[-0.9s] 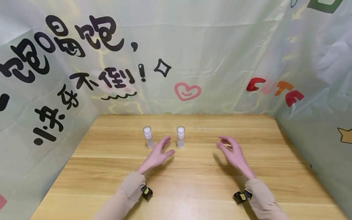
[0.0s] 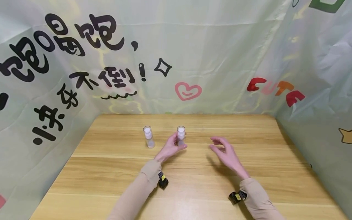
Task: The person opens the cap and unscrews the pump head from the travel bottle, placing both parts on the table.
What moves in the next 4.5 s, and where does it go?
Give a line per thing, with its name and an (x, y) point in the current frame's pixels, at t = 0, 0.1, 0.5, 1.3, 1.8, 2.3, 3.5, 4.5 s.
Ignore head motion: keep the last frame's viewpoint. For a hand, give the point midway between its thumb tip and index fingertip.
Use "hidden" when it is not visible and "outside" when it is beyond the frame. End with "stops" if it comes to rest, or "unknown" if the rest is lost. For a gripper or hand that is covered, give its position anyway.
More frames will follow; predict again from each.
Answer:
clear travel bottle body: (181, 142) (181, 142) (181, 142) (184, 151) (186, 155) (187, 158) stops
white pump head: (181, 133) (181, 132) (181, 133) (184, 142) (187, 147) stops
clear plastic cap: (181, 131) (181, 131) (181, 132) (184, 141) (187, 146) (188, 148) (188, 148) (189, 145)
left hand: (189, 140) (190, 140) (190, 141) (192, 152) (195, 157) (197, 161) stops
right hand: (214, 143) (214, 143) (212, 143) (204, 145) (196, 147) (192, 151) (191, 152) (191, 149)

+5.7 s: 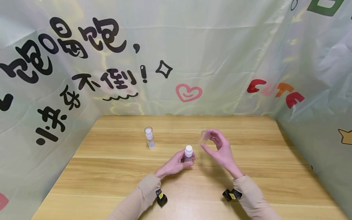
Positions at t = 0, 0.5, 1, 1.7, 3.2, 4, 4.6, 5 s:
clear plastic cap: (205, 137) (216, 136) (222, 135) (226, 140) (228, 142) stops
right hand: (208, 140) (219, 137) (224, 137) (229, 142) (234, 146) (214, 155) (196, 154) (192, 153)

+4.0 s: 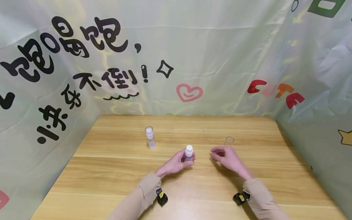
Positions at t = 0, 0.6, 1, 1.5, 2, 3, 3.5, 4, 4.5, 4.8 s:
right hand: (214, 155) (196, 153) (192, 153) stops

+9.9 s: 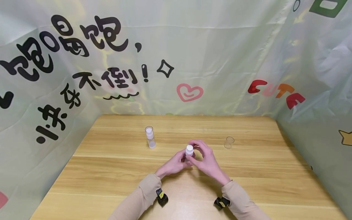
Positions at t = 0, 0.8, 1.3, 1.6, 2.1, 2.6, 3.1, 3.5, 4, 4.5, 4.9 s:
white pump head: (189, 150) (190, 150) (190, 150) (190, 150) (190, 150) (190, 150) (189, 150) (189, 149) (189, 148) (194, 143) (198, 144)
right hand: (191, 151) (191, 151) (190, 151) (191, 151) (191, 151) (191, 152) (190, 152) (191, 151) (191, 149) (198, 143) (202, 144)

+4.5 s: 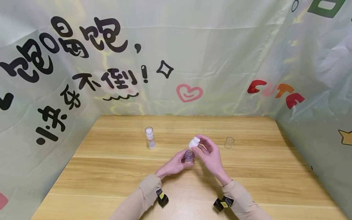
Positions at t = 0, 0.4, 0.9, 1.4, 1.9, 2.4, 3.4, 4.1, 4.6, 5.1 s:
clear travel bottle body: (189, 158) (189, 158) (189, 158) (189, 158) (189, 157) (189, 158) (187, 140) stops
white pump head: (194, 144) (198, 145) (206, 146) (208, 145) stops
left hand: (198, 161) (198, 161) (198, 162) (198, 162) (198, 162) (198, 162) (196, 141) (186, 143) (168, 139) (150, 135)
right hand: (198, 144) (201, 144) (208, 146) (210, 147) (211, 145) (210, 146) (212, 152) (214, 158) stops

